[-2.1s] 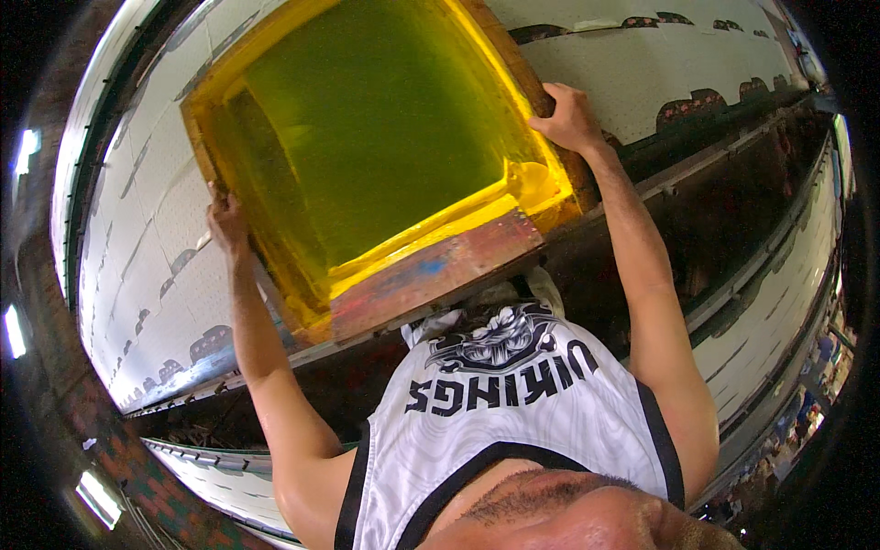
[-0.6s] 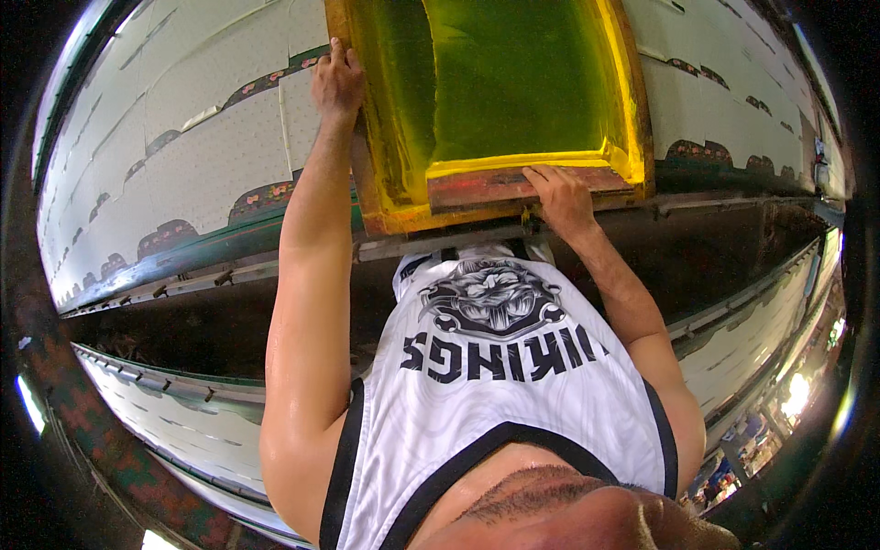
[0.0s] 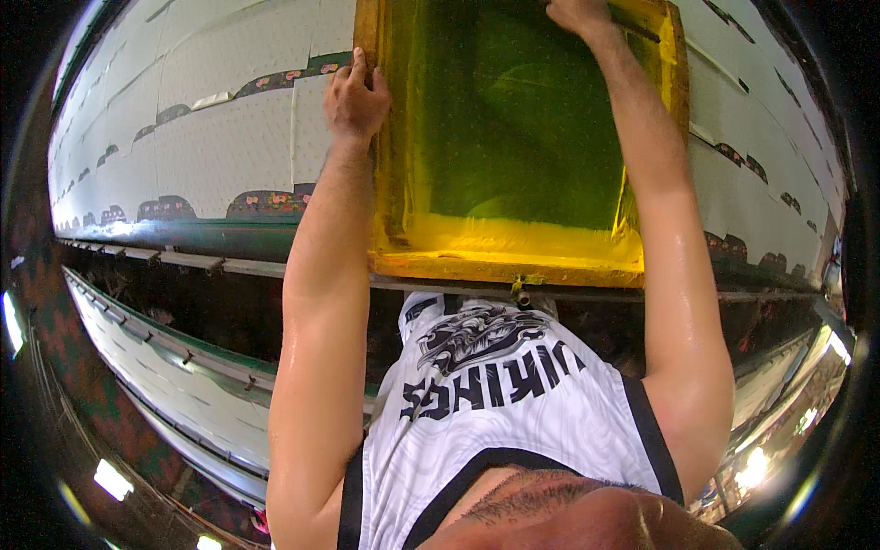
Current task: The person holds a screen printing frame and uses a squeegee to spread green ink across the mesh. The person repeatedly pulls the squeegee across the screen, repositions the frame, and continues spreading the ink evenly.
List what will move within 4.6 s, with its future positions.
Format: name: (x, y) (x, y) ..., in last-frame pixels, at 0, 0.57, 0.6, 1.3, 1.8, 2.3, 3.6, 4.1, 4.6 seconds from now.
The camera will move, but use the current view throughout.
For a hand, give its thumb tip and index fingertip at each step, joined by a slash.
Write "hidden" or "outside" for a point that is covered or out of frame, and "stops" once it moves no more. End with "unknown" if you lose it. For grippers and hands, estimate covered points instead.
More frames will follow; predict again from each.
wooden screen printing frame: (516, 117) (515, 121) (515, 126) (524, 116) (519, 111) (489, 106) (641, 137) (657, 150) (660, 147)
paint-stained wooden squeegee: (567, 8) (550, 89) (549, 95) (513, 222) (518, 235) (508, 261) (592, 267) (640, 255) (637, 253)
left hand: (378, 71)/(358, 49) (373, 71)/(357, 51) (373, 70)/(358, 50) (381, 56)/(362, 39) (379, 56)/(355, 37) (346, 63)/(333, 41) (432, 29)/(427, 0) (549, 69)/(544, 41) (553, 80)/(544, 54)
right hand: (561, 0)/outside outside outside (522, 220)/(517, 209) (521, 239)/(519, 231) (596, 245)/(604, 218) (719, 217)/(728, 208) (724, 213)/(735, 201) (717, 210)/(727, 202)

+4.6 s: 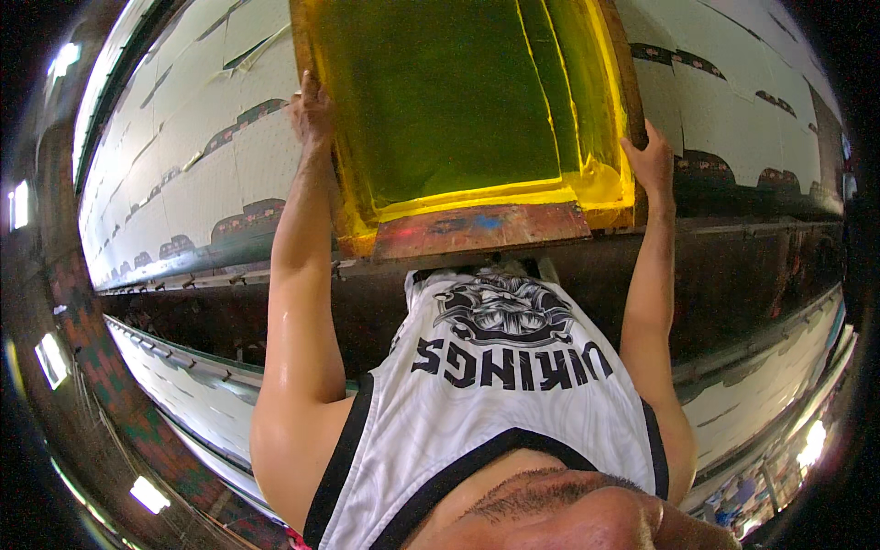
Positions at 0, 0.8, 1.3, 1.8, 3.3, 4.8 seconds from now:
wooden screen printing frame: (467, 89) (471, 96) (470, 107) (471, 98) (476, 112) (480, 105)
paint-stained wooden squeegee: (481, 227) (488, 187) (497, 213) (471, 58) (523, 15) (499, 225)
left hand: (324, 91)/(307, 74) (343, 81)/(329, 66) (351, 75)/(338, 57) (348, 85)/(339, 67) (330, 90)/(320, 76) (324, 90)/(310, 75)
right hand: (623, 136)/(645, 119) (510, 191)/(498, 182) (520, 221)/(501, 200) (483, 67)/(476, 55) (501, 5)/outside (618, 143)/(635, 123)

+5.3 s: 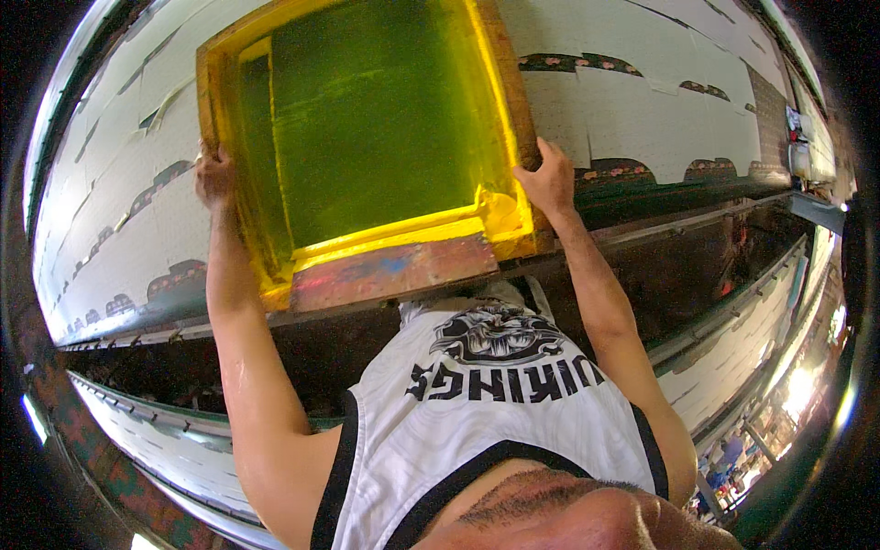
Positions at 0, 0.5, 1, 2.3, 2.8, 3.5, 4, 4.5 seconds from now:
wooden screen printing frame: (369, 131) (446, 106) (603, 106) (616, 109) (617, 109) (614, 110) (616, 119) (613, 117)
paint-stained wooden squeegee: (393, 269) (455, 254) (626, 216) (655, 199) (629, 61) (623, 79) (619, 93) (641, 183)
left hand: (224, 145)/(206, 141) (238, 116)/(225, 100) (446, 55)/(428, 31) (520, 64)/(507, 43) (519, 66)/(509, 44) (512, 70)/(503, 49) (515, 59)/(505, 45) (515, 62)/(499, 44)
right hand: (518, 165)/(538, 140) (594, 142)/(607, 114) (688, 145)/(695, 127) (669, 205)/(660, 188) (637, 68)/(633, 61) outside (630, 92)/(619, 86) (651, 190)/(642, 179)

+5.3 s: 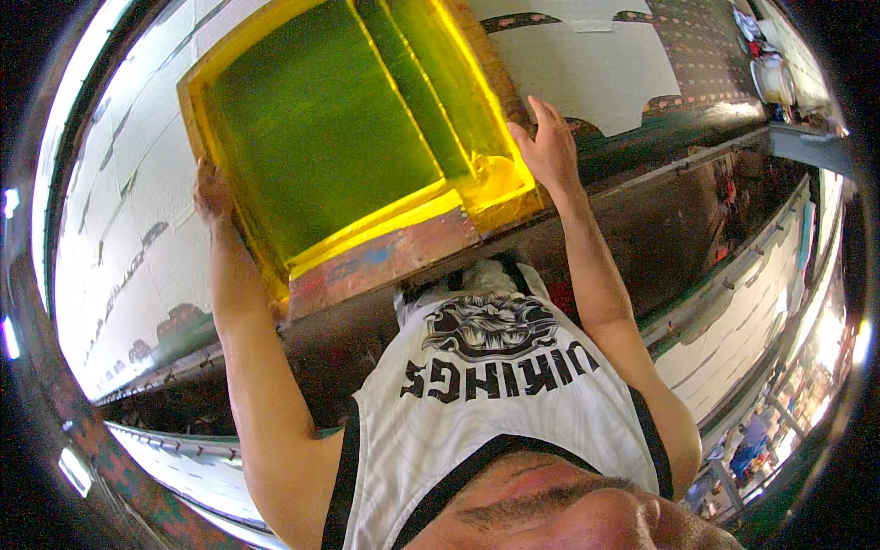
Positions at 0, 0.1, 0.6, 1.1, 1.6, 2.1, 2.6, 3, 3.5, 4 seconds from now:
wooden screen printing frame: (357, 131) (354, 130) (356, 123) (470, 69) (582, 52) (593, 60) (581, 74) (598, 54) (585, 64) (582, 68)
paint-stained wooden squeegee: (382, 257) (382, 259) (380, 266) (486, 208) (615, 163) (620, 165) (637, 157) (630, 123) outside hidden
left hand: (218, 168)/(203, 159) (218, 168)/(203, 159) (217, 171)/(201, 161) (256, 91)/(238, 77) (433, 28)/(407, 8) (448, 41)/(424, 25) (470, 38)/(452, 23) (486, 31)/(468, 16) (478, 36)/(454, 22) (465, 42)/(444, 26)
right hand: (506, 129)/(527, 101) (504, 127)/(529, 99) (510, 131)/(525, 104) (616, 85)/(625, 65) (679, 88)/(686, 74) (675, 84)/(682, 71) (660, 165)/(643, 148) (639, 123)/(628, 107) outside outside

